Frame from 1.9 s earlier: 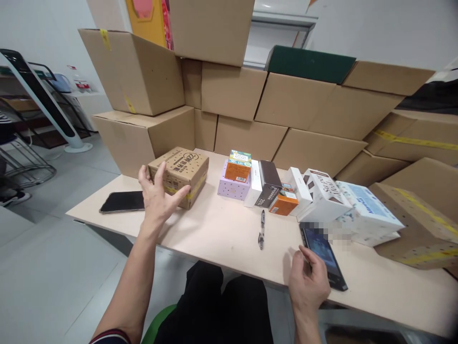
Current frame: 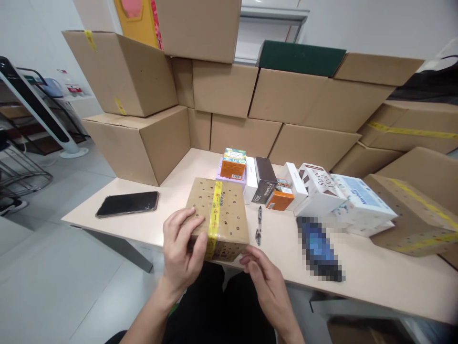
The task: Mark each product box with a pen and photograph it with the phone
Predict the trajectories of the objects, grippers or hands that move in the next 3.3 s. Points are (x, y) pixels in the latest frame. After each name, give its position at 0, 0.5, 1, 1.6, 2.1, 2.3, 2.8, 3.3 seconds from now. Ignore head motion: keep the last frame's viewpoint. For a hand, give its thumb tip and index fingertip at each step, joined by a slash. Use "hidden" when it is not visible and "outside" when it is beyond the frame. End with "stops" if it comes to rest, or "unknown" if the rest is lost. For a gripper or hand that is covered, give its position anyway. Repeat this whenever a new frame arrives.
small dotted cardboard box with yellow tape and black lettering: (218, 219) (230, 219) (235, 220) (241, 230) stops
black and clear pen: (259, 226) (277, 228) (301, 232) (305, 208) (264, 202) (264, 202) (257, 204) (275, 202)
left hand: (198, 233)/(201, 218) (215, 234)/(221, 220) (221, 251)/(226, 229) (228, 241)/(230, 226) (233, 239)/(230, 220) stops
right hand: (254, 260)/(245, 250) (266, 230)/(255, 227) (288, 220)/(289, 221) (269, 202)/(267, 201) (241, 203)/(240, 209) (240, 202)/(238, 210) (239, 204)/(238, 213) (248, 201)/(245, 205)

